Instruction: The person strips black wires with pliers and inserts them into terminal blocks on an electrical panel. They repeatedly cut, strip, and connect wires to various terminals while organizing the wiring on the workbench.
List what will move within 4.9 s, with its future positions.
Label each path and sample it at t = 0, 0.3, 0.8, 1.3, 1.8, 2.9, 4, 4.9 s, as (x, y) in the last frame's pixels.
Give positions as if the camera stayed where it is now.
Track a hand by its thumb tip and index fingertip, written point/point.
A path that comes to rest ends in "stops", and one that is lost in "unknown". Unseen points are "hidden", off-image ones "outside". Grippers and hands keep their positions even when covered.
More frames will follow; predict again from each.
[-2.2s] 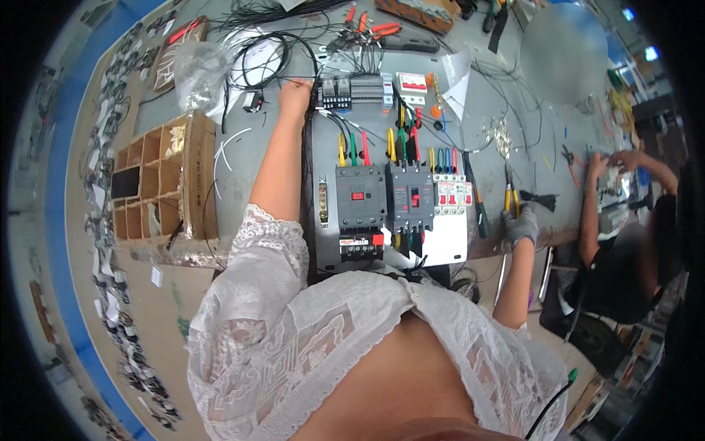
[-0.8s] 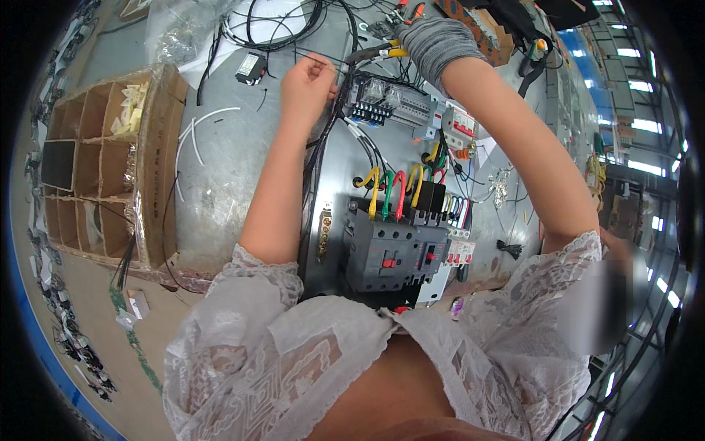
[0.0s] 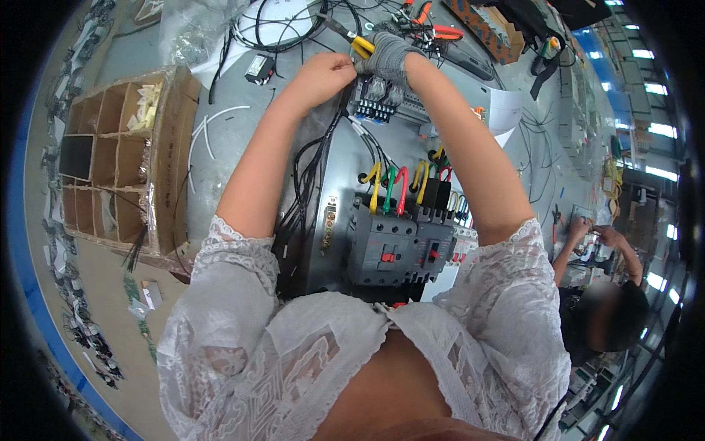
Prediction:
yellow-handled cutting pliers: (354, 42) (349, 42) (401, 53) (397, 65) (385, 45) (380, 48) (388, 53) (385, 57)
black cable tie tails: (333, 69) (338, 72) (335, 60) (339, 57) (336, 44) (344, 66) (342, 60) (342, 60)
left hand: (349, 73)/(345, 74) (332, 72)/(327, 73) (347, 57)/(342, 50) (345, 59)/(345, 57) (346, 46)/(350, 41) (345, 57)/(339, 59) (339, 52)/(335, 57) (336, 51)/(334, 54)
right hand: (354, 71)/(362, 52) (351, 72)/(362, 54) (410, 63)/(404, 51) (418, 68)/(420, 53) (393, 65)/(391, 33) (402, 30)/(396, 21) (424, 43)/(415, 35) (416, 52)/(412, 44)

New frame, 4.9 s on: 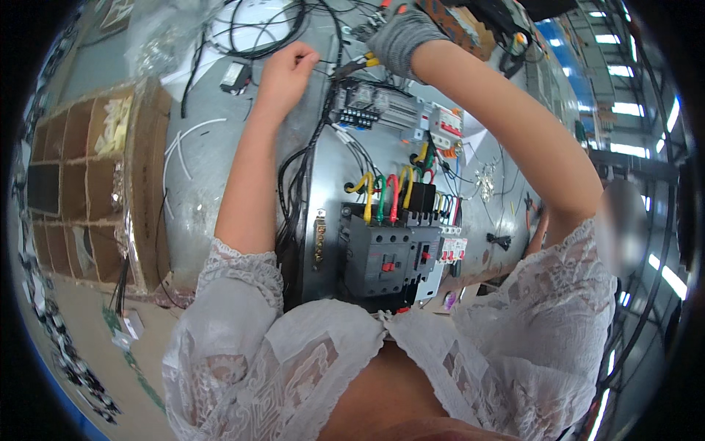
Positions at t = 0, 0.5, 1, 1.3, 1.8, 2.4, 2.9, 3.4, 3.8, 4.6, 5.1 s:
yellow-handled cutting pliers: (363, 62) (516, 193) (477, 224) (471, 221) (476, 228) (482, 237) stops
black cable tie tails: (321, 66) (294, 18) (224, 154) (202, 239) hidden hidden hidden hidden hidden hidden hidden
black wires with white sleeves: (431, 148) (431, 148) (431, 148) (431, 148) (431, 148) (419, 144) stops
left hand: (315, 56)/(312, 60) (296, 24)/(299, 27) (141, 193)/(137, 191) (179, 233)/(178, 223) (398, 147)/(398, 139) (415, 142)/(412, 148) (422, 149)/(419, 151) (420, 148)/(420, 145) stops
right hand: (397, 57)/(392, 48) (505, 195)/(515, 197) (471, 235)/(484, 232) (465, 234)/(479, 230) (485, 219)/(488, 209) (427, 156)/(425, 148) (428, 156)/(423, 148) (436, 159)/(431, 155) (433, 161)/(431, 154) (434, 161)/(433, 153) (427, 158)/(424, 153)

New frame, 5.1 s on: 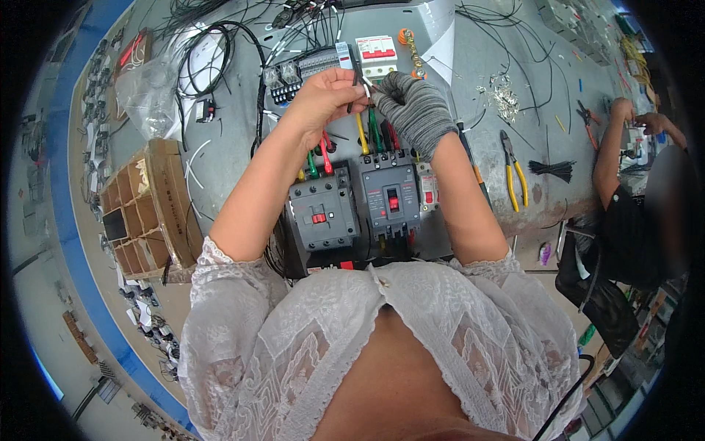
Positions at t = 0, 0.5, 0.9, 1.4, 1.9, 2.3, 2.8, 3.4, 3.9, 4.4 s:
left hand: (362, 89)/(361, 82) (365, 88)/(360, 88) (360, 95)/(358, 96) (352, 79)/(354, 90) (352, 83)/(356, 89) (367, 86)/(369, 86) (360, 86)/(366, 82) (361, 82)/(360, 82) (362, 82)/(358, 86) (359, 87)/(357, 85)
right hand: (381, 95)/(383, 91) (384, 95)/(392, 87) (392, 94)/(393, 86) (361, 75)/(373, 76) (359, 81)/(366, 88) (367, 78)/(363, 76) (365, 81)/(364, 80) (369, 84)/(366, 89) (372, 80)/(376, 85) (362, 89)/(362, 78)

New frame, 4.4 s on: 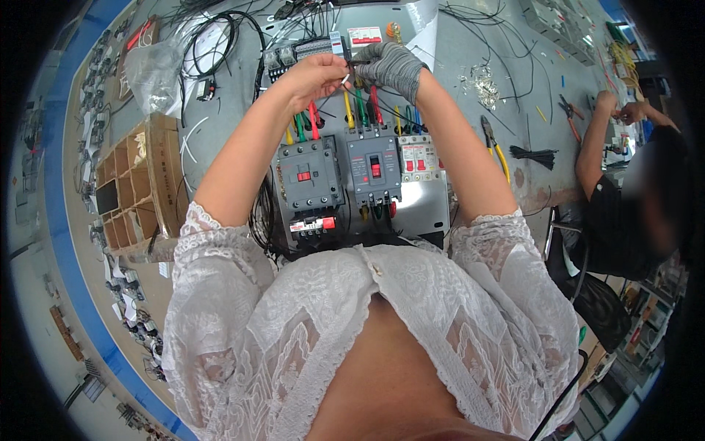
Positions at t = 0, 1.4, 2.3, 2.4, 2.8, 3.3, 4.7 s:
left hand: (348, 70)/(346, 69) (355, 73)/(348, 75) (349, 70)/(356, 77) (346, 69)/(355, 76) (347, 68)/(354, 72) (346, 69)/(352, 71) (330, 69)/(325, 64)
right hand: (351, 71)/(351, 64) (370, 67)/(364, 60) (373, 79)/(368, 72) (371, 79)/(367, 73) (374, 76)/(369, 73) (370, 71)/(368, 68) (379, 71)/(374, 66)

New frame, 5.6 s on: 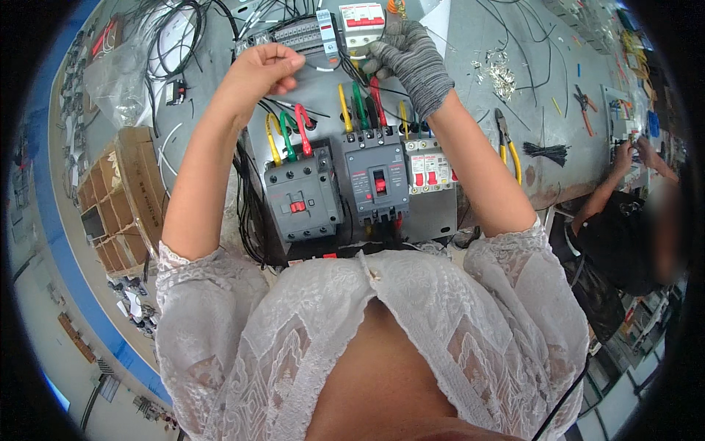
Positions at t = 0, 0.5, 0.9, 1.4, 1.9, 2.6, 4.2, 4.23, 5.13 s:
left hand: (304, 62)/(302, 65) (322, 60)/(326, 64) (329, 62)/(331, 71) (326, 62)/(329, 71) (323, 63)/(324, 72) (320, 68)/(314, 65) (337, 72)/(331, 76) (337, 72)/(331, 76) (336, 70)/(339, 68)
right hand: (374, 42)/(380, 35) (359, 63)/(362, 64) (360, 69)/(360, 72) (359, 68)/(360, 74) (368, 62)/(364, 64) (348, 65)/(350, 56) (376, 51)/(381, 43) (372, 55)/(378, 46) (359, 68)/(363, 59)

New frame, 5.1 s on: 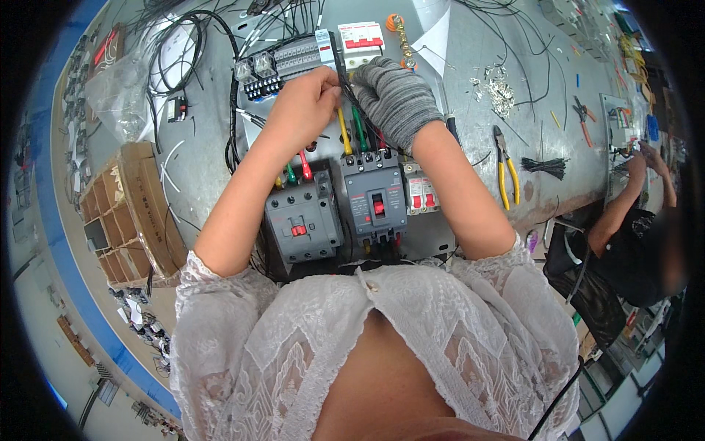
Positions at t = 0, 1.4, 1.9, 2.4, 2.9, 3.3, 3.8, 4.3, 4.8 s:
left hand: (335, 91)/(338, 88) (336, 86)/(336, 89) (337, 86)/(338, 89) (338, 87)/(342, 85) (335, 91)/(339, 83) (330, 86)/(334, 78) (345, 84)/(345, 91) stops
right hand: (358, 88)/(362, 79) (371, 84)/(376, 77) (361, 97)/(372, 89) (366, 94)/(374, 87) (370, 83)/(374, 73) (361, 78)/(365, 70) (359, 87)/(369, 79) (364, 84)/(369, 73) (351, 88)/(356, 81)

